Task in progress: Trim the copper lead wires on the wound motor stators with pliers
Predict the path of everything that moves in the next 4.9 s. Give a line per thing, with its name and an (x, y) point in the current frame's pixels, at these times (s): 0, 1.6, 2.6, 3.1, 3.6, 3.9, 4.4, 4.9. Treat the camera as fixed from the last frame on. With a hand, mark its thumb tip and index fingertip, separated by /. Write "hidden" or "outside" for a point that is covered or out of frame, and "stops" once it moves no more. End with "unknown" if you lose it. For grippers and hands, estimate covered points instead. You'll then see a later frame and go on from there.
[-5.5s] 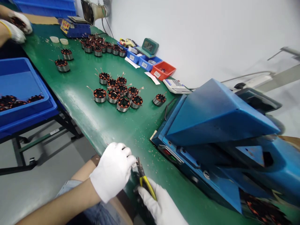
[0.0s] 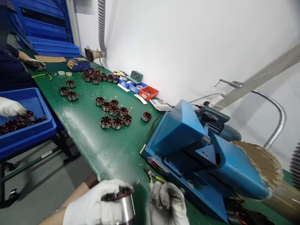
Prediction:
copper-wound motor stator: (120, 204) (118, 172) stops
left hand: (123, 203)/(127, 197) (123, 170)/(122, 175) (123, 174)/(122, 177) (124, 173)/(123, 177) (123, 173)/(123, 176) (124, 170)/(128, 166) (123, 177)/(124, 179) (120, 178)/(123, 181)

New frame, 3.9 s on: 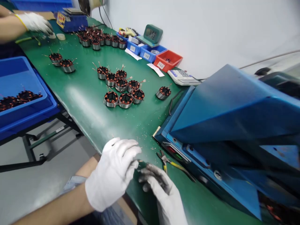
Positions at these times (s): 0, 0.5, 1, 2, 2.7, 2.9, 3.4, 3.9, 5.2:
left hand: (134, 158)/(139, 153) (133, 163)/(134, 165) (130, 164)/(133, 168) (130, 165)/(133, 166) (133, 162)/(134, 166) (135, 165)/(141, 157) (125, 168)/(129, 170) (130, 164)/(134, 168) (132, 168)/(134, 169)
right hand: (147, 173)/(146, 167) (139, 170)/(138, 160) (138, 168)/(140, 187) (136, 168)/(141, 185) (164, 176)/(165, 195) (162, 187)/(160, 202) (138, 180)/(139, 167) (138, 168)/(137, 173) (138, 178)/(138, 177)

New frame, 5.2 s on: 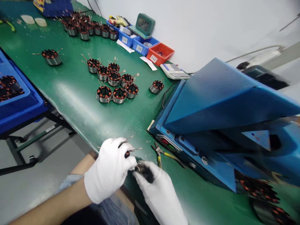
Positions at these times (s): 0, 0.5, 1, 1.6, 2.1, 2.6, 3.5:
yellow-handled cutting pliers: (161, 154) (161, 154) (161, 154) (166, 169) hidden hidden (147, 184)
copper-wound motor stator: (124, 157) (124, 158) (124, 157) (123, 163) (124, 165) stops
left hand: (128, 162)/(131, 163) (130, 163)/(131, 165) (127, 162)/(131, 163) (132, 167)/(134, 172) (133, 170)/(135, 173) (137, 174)/(141, 165) (133, 165)/(137, 168)
right hand: (135, 171)/(134, 170) (136, 169)/(136, 174) (166, 168)/(166, 184) (159, 173)/(161, 166) unknown

